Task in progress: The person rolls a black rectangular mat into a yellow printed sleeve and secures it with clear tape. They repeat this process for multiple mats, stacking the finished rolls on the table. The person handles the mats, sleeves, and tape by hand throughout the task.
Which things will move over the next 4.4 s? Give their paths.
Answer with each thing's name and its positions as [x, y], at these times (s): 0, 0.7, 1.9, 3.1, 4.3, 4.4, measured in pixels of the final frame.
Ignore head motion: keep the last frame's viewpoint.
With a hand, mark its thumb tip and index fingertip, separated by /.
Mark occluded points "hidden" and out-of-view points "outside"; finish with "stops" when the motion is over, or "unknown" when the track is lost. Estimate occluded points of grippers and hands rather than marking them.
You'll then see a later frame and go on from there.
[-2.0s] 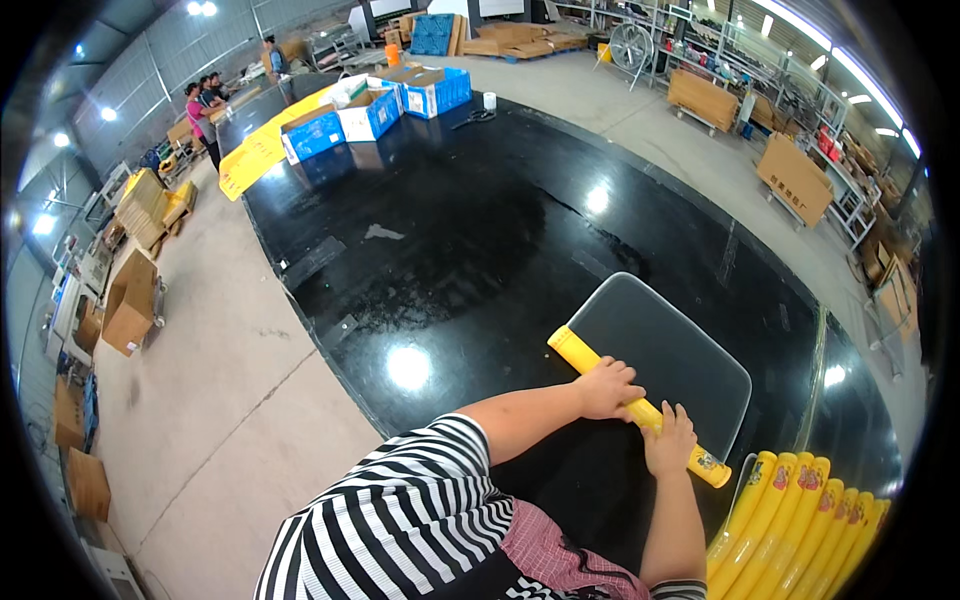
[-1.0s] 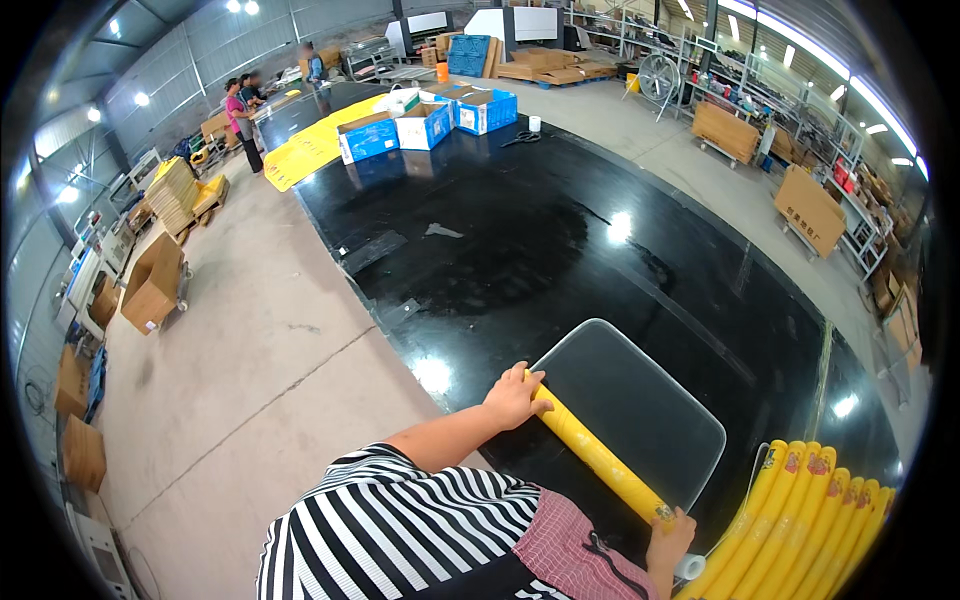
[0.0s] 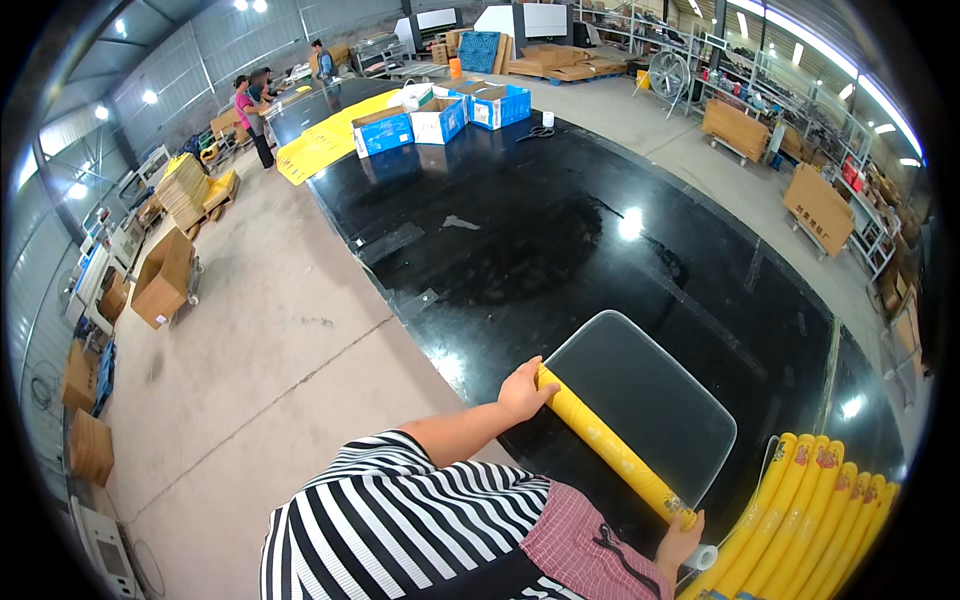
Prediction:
mat rolled in yellow printed sleeve: [614, 449] [632, 426] [635, 447] stops
roll of clear tape: [702, 556] [702, 556] [702, 556] [646, 454] stops
left hand: [557, 385]/[538, 358] [602, 377]/[602, 363] [610, 455]/[641, 430] [621, 461]/[645, 433] [599, 453]/[628, 434] [607, 448]/[628, 433]
right hand: [678, 516]/[702, 512] [660, 451]/[682, 436] [632, 467]/[662, 444] [643, 454]/[652, 453] [636, 459]/[670, 420] [633, 463]/[666, 422]

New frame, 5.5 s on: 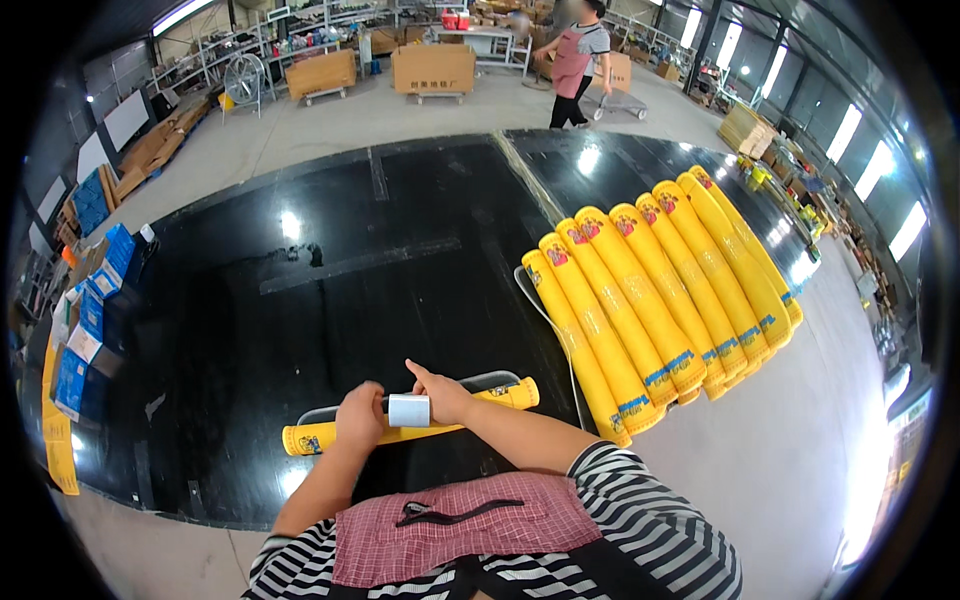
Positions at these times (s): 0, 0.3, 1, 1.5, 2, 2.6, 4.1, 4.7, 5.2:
mat rolled in yellow printed sleeve: [413, 420] [403, 401] [398, 352] [412, 386] [402, 337] [411, 398] [447, 327] [644, 280] hidden
roll of clear tape: [408, 411] [405, 398] [384, 330] [422, 438] [401, 303] [432, 431] [482, 419] [489, 417] [495, 415]
left hand: [378, 402]/[380, 397] [392, 430]/[383, 398] [382, 377]/[378, 346] [390, 402]/[389, 376] [399, 360]/[388, 323] [409, 409]/[400, 388] [454, 314]/[451, 322] [612, 358]/[608, 329] [511, 464]/[501, 446]
right hand: [419, 416]/[408, 363] [401, 403]/[395, 392] [390, 333]/[390, 329] [420, 425]/[406, 402] [405, 304]/[401, 301] [427, 423]/[415, 398] [491, 415]/[497, 408] [669, 369]/[675, 328] [682, 333]/[694, 302]

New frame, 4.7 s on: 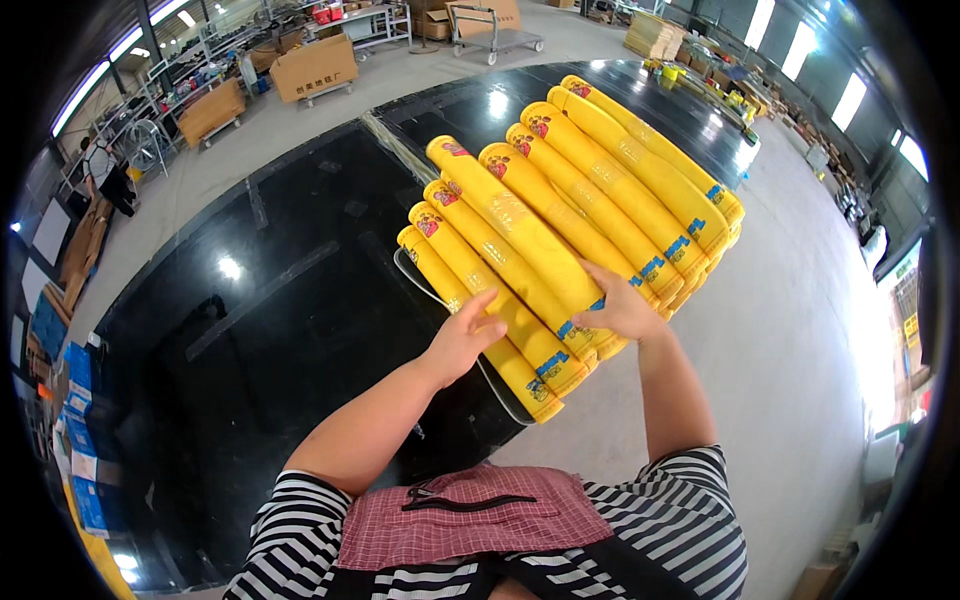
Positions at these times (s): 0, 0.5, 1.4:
left hand: [500, 326]/[493, 294] [438, 460]/[428, 441] outside
right hand: [575, 321]/[574, 269] [593, 269]/[597, 231] [403, 372]/[396, 336]

